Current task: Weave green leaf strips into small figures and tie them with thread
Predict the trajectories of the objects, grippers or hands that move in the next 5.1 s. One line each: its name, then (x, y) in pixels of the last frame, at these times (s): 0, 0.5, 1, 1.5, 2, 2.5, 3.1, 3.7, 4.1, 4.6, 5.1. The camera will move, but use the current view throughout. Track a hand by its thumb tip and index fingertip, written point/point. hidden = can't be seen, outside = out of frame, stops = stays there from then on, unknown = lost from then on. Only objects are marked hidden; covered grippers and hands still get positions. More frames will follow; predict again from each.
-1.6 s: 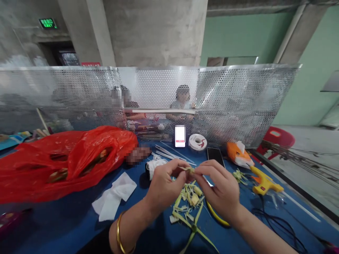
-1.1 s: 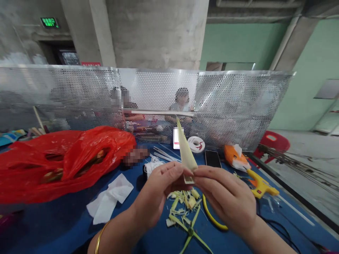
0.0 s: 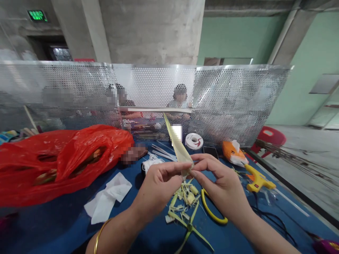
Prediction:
tapered pale green leaf: (179, 147) (175, 146) (175, 145) (173, 149) (177, 152) (178, 148) (178, 145) (179, 145) (207, 164) (169, 175) (177, 147)
left hand: (187, 179)/(195, 166) (193, 172)/(190, 174) (191, 172)/(181, 166) (188, 172)/(186, 169) (187, 172)/(187, 168) (189, 172)/(189, 166) (193, 178)/(187, 171) (189, 170)/(178, 169) (192, 171)/(180, 163) (185, 169)/(185, 169) (184, 168)/(182, 170)
right hand: (194, 170)/(193, 177) (194, 171)/(196, 178) (194, 170)/(196, 175) (194, 171)/(189, 175) (192, 175)/(187, 174) (193, 171)/(191, 176) (196, 169)/(194, 175) (193, 170)/(194, 174) (192, 169)/(197, 167) (191, 170)/(192, 176) (190, 170)/(183, 170)

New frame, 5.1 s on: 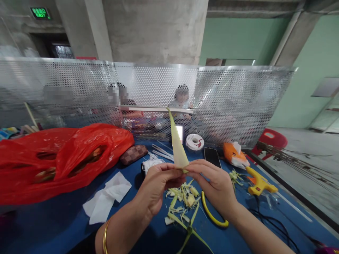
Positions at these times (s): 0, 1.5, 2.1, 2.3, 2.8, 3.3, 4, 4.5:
tapered pale green leaf: (178, 147) (187, 147) (188, 151) (187, 152) (186, 153) (170, 174) (163, 178) (173, 153)
left hand: (185, 169)/(184, 171) (188, 169)/(187, 170) (194, 174)/(188, 172) (192, 172)/(187, 171) (189, 170)/(185, 171) (182, 169)/(181, 170) stops
right hand: (192, 171)/(184, 171) (193, 170)/(191, 174) (191, 171)/(193, 162) (190, 171)/(193, 163) (190, 170)/(193, 161) (189, 171)/(192, 171) (194, 175)/(186, 180) (190, 175)/(181, 173)

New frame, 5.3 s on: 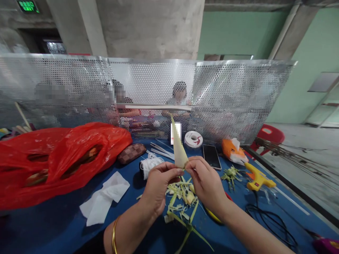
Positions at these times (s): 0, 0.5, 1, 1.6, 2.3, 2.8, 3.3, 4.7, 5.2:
tapered pale green leaf: (179, 148) (184, 150) (183, 152) (175, 160) (183, 168) (187, 152) (186, 156) (177, 153) (186, 153)
right hand: (190, 168)/(187, 173) (190, 167)/(191, 170) (189, 167)/(191, 164) (189, 169)/(193, 175) (189, 169)/(185, 174) (189, 168)/(189, 175) (188, 169)/(187, 175) (188, 170)/(183, 171) (187, 167)/(190, 169)

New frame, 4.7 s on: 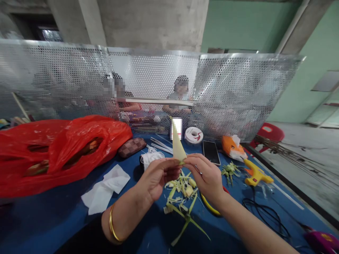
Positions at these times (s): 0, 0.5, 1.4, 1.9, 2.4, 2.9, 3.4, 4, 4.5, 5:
tapered pale green leaf: (177, 147) (187, 147) (177, 155) (178, 148) (186, 147) (186, 151) (181, 148) stops
right hand: (188, 163)/(183, 164) (188, 161)/(190, 163) (188, 163)/(185, 165) (188, 163)/(181, 164) (188, 161)/(187, 164) (186, 162)/(188, 163) (185, 163)/(184, 164) (188, 160)/(188, 163) (187, 162)/(187, 166) (186, 161)/(187, 167)

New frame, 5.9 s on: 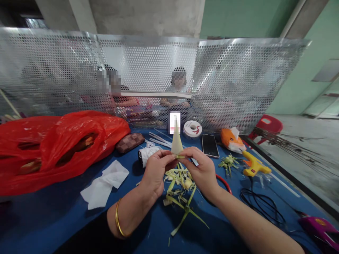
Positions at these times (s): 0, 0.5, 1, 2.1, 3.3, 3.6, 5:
tapered pale green leaf: (176, 144) (177, 146) (184, 147) (174, 150) (182, 148) (180, 149) (183, 150)
left hand: (178, 156)/(172, 155) (178, 155)/(176, 155) (180, 156)/(180, 155) (177, 157)/(175, 157) (181, 156)/(180, 155) (183, 158)/(181, 156) (183, 159)/(182, 158)
right hand: (182, 158)/(180, 159) (182, 158)/(182, 163) (182, 157)/(186, 159) (181, 160)/(182, 160) (183, 156)/(188, 154) (183, 156)/(189, 155) (184, 155)/(189, 150)

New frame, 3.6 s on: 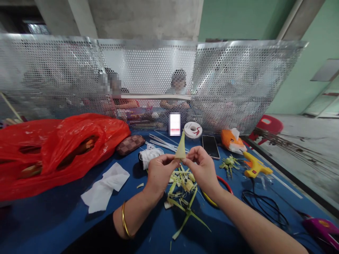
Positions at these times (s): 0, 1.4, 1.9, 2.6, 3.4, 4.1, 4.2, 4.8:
right hand: (184, 158)/(190, 157) (185, 157)/(189, 152) (182, 160)/(182, 160) (184, 160)/(186, 164) (182, 160)/(181, 159) (181, 161)/(181, 165) (181, 161)/(181, 165) (182, 160)/(184, 159)

